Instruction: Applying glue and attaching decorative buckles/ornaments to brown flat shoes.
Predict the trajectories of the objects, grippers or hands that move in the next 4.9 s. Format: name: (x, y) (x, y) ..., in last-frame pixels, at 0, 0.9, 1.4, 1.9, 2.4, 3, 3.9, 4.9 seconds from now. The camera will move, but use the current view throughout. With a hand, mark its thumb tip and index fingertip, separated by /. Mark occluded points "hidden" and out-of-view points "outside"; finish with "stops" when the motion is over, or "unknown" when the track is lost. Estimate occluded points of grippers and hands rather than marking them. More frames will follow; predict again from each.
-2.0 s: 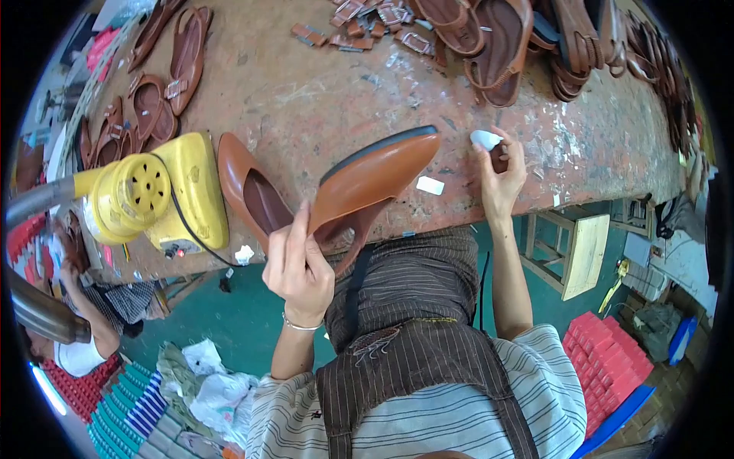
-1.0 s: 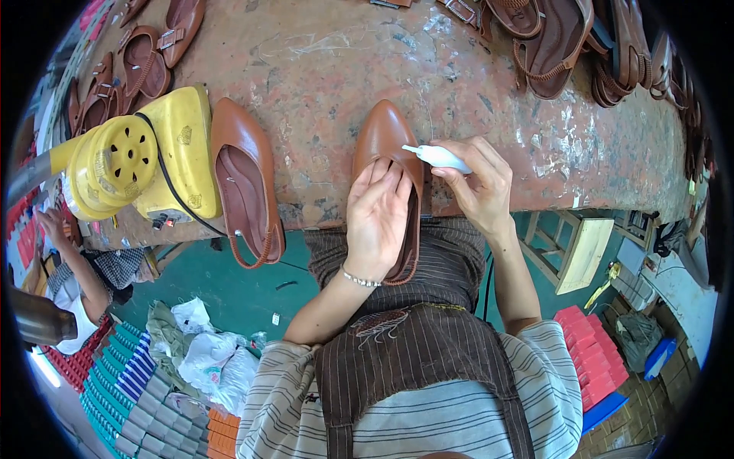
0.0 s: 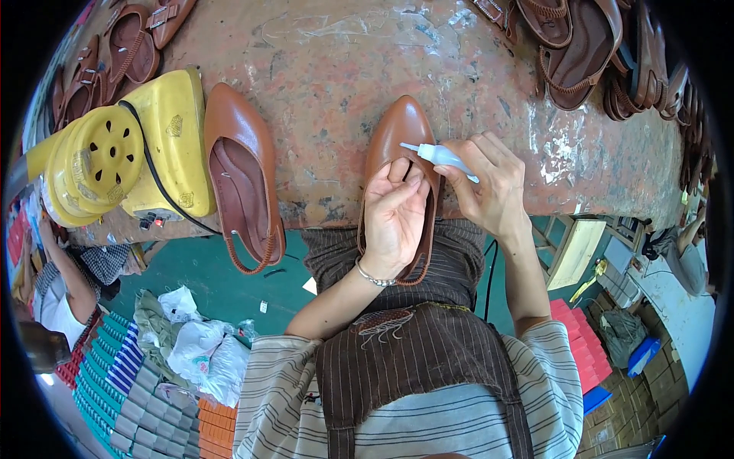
small white glue bottle: (444, 157) (451, 157) (540, 132) stops
brown pointed slingback shoe: (401, 184) (401, 185) (396, 182) (395, 177) (399, 179) (402, 180) (154, 21) (125, 38)
brown strap buckle ornament: (489, 9) (489, 9) (489, 9) (485, 5) (425, 97) (403, 142) hidden hidden
small stack of brown shoes: (570, 46) (570, 46) (570, 46) (570, 46) (570, 46) (570, 46) (570, 46) outside
left hand: (417, 178)/(410, 159) (417, 179)/(412, 154) (415, 180)/(401, 175) (411, 173)/(397, 173) (399, 188)/(397, 167) (401, 156)/(412, 140) unknown
right hand: (442, 166)/(451, 153) (450, 166)/(460, 154) (533, 134)/(540, 127) (487, 30)/(494, 21) (444, 119)/(449, 93) (421, 155)/(422, 133) (474, 157)/(473, 150) (558, 1)/(562, 0)

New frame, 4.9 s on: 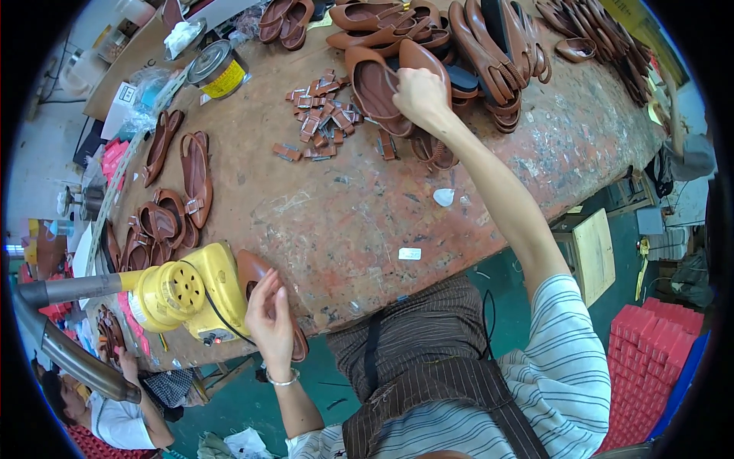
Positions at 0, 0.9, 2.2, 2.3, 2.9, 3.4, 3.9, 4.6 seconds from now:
small white glue bottle: (444, 197) (444, 197) (443, 197) (442, 195) (553, 175) hidden hidden (550, 175)
small stack of brown shoes: (396, 86) (411, 65) (250, 284) (246, 284) (263, 305) stops
large stack of brown shoes: (500, 55) (500, 55) (500, 55) (500, 55) (500, 55) (493, 58) (488, 48) (252, 155)
left hand: (281, 290)/(275, 274) (271, 327)/(250, 306) (255, 309)/(233, 301) (252, 309)/(231, 302) (421, 106)/(400, 90) (487, 46)/(477, 51) (485, 48)/(468, 46) (236, 239)/(211, 210)
right hand: (402, 91)/(407, 85) (455, 64)/(447, 41) (432, 210)/(451, 189) (438, 201)/(448, 192) (545, 191)/(564, 182) (528, 53)/(525, 59) (528, 70)/(516, 62) (350, 132)/(344, 131)

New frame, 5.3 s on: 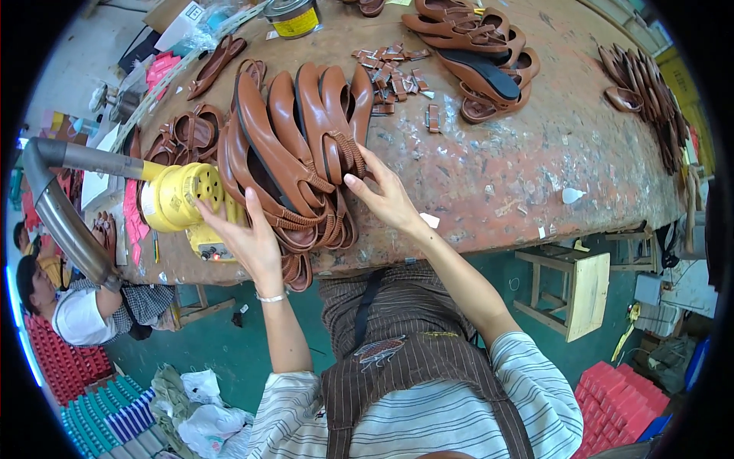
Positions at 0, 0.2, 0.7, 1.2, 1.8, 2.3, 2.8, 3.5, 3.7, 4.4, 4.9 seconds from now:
small white glue bottle: (572, 195) (572, 195) (572, 195) (572, 195) (572, 195) (572, 195) (570, 196) (448, 209) (414, 214) (409, 210) (406, 209)
large stack of brown shoes: (296, 149) (298, 147) (294, 130) (294, 115) (275, 156) stops
brown pointed slingback shoe: hidden hidden hidden (358, 106) (363, 94) (404, 163) (389, 196) (380, 233) (380, 231) stops
brown strap buckle ornament: (434, 118) (434, 118) (434, 118) (434, 118) (429, 125) (457, 149) stops
left hand: (253, 190)/(200, 197) (326, 225)/(251, 208) (306, 187)/(247, 165) (292, 167)/(233, 142) (352, 146)/(346, 126) (435, 218)/(439, 204) (398, 268)/(393, 265) (384, 233)/(382, 222) (397, 230)/(392, 218) (400, 231)/(394, 211) (399, 230)/(394, 218)
right hand: (349, 178)/(351, 148) (353, 203)/(380, 159) (306, 189)/(316, 150) (306, 175)/(316, 142) (433, 137)/(440, 126) (546, 205)/(554, 198) (559, 190)/(573, 194) (443, 217)/(445, 205) (416, 226)/(419, 210) stops

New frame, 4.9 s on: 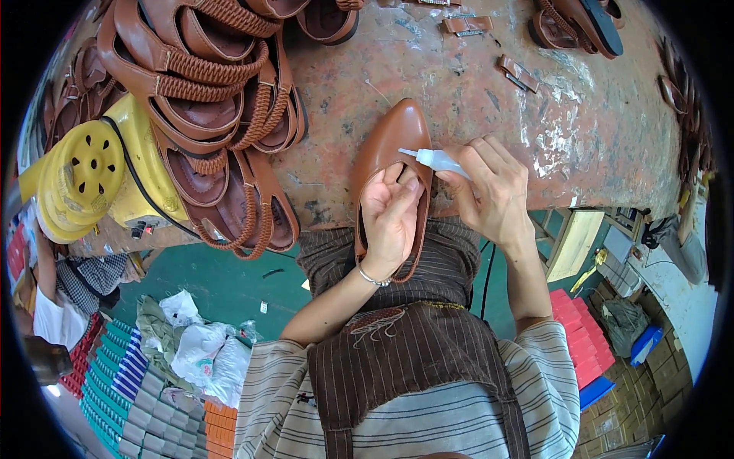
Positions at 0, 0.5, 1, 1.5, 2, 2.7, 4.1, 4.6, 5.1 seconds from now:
small white glue bottle: (440, 162) (444, 162) (564, 137) (573, 139) (573, 139) (573, 139) (573, 139) (516, 148) (466, 164)
brown pointed slingback shoe: (393, 185) (393, 185) (396, 185) (395, 191) (393, 188) (424, 228) hidden hidden hidden
brown strap buckle ornament: (518, 73) (518, 73) (518, 73) (518, 73) (411, 144) (435, 211) hidden hidden hidden
left hand: (416, 181)/(410, 160) (416, 181)/(407, 154) (410, 183)/(397, 173) (398, 180)/(388, 181) (399, 172)/(400, 146) (415, 200)/(411, 185) (408, 227)/(394, 181) (422, 166)/(411, 169) (429, 169)/(426, 166)
right hand: (444, 172)/(454, 160) (449, 172)/(459, 160) (557, 141)/(560, 129) (525, 104)/(542, 85) (424, 142)/(418, 137) (499, 115)/(492, 115) (556, 149)/(583, 149) (497, 151)/(504, 137) (455, 173)/(471, 157)

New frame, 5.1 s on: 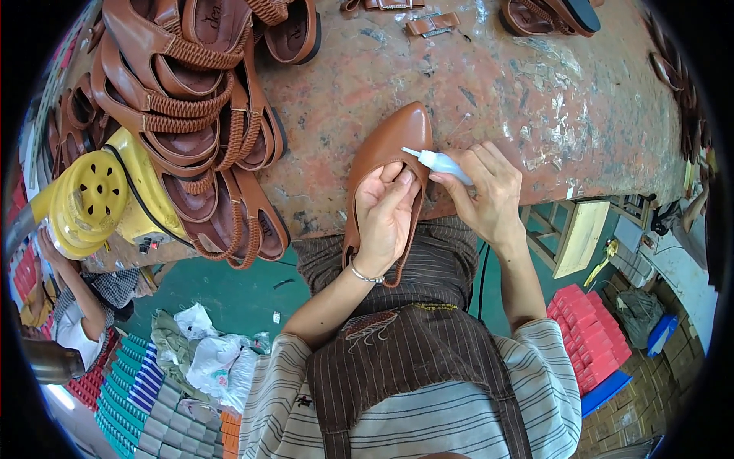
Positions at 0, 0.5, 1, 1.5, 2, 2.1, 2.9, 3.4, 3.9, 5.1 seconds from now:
small white glue bottle: (443, 164) (443, 164) (518, 127) (524, 121) (531, 115) (531, 115) (531, 115) (531, 115) (531, 115) (523, 107)
brown pointed slingback shoe: (388, 189) (388, 189) (390, 187) (385, 188) (383, 189) (385, 189) (389, 191) (391, 209) hidden hidden
brown strap buckle ornament: (432, 25) (432, 25) (432, 25) (432, 25) (427, 141) (412, 151) (403, 143) (412, 194) hidden hidden
left hand: (407, 173)/(403, 170) (408, 173)/(405, 168) (408, 172)/(393, 180) (394, 174)/(386, 181) (393, 167)/(396, 164) (395, 167)/(401, 156) (397, 152)/(410, 143) (405, 190)/(412, 187) unknown
right hand: (435, 174)/(449, 157) (438, 175)/(455, 164) (505, 134)/(509, 120) (489, 92)/(482, 60) (446, 132)/(444, 132) (429, 150)/(430, 142) (417, 143)/(437, 119) (455, 173)/(460, 122) (303, 6)/outside (516, 122)/(542, 112)

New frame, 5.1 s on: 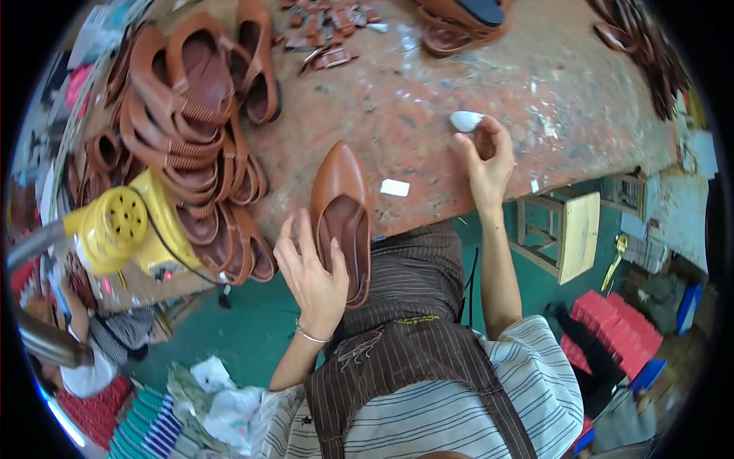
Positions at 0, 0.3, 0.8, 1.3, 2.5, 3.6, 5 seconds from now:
small white glue bottle: (466, 120) (460, 128) (383, 183) (379, 184) (467, 124) (376, 182) (449, 125)
brown strap buckle ornament: (334, 57) (334, 57) (334, 57) (334, 57) (334, 57) (334, 57) (339, 71)
left hand: (329, 243)/(300, 211) (354, 224)/(347, 198) (363, 208)/(352, 195) (363, 208)/(355, 188) (357, 208)/(348, 199) (358, 204)/(357, 182) (349, 200)/(348, 200)
right hand: (460, 135)/(483, 118) (448, 131)/(453, 130) (386, 194)/(387, 174) (386, 192)/(385, 174) (461, 130)/(467, 121) (389, 188)/(383, 172) (357, 76)/(356, 61)

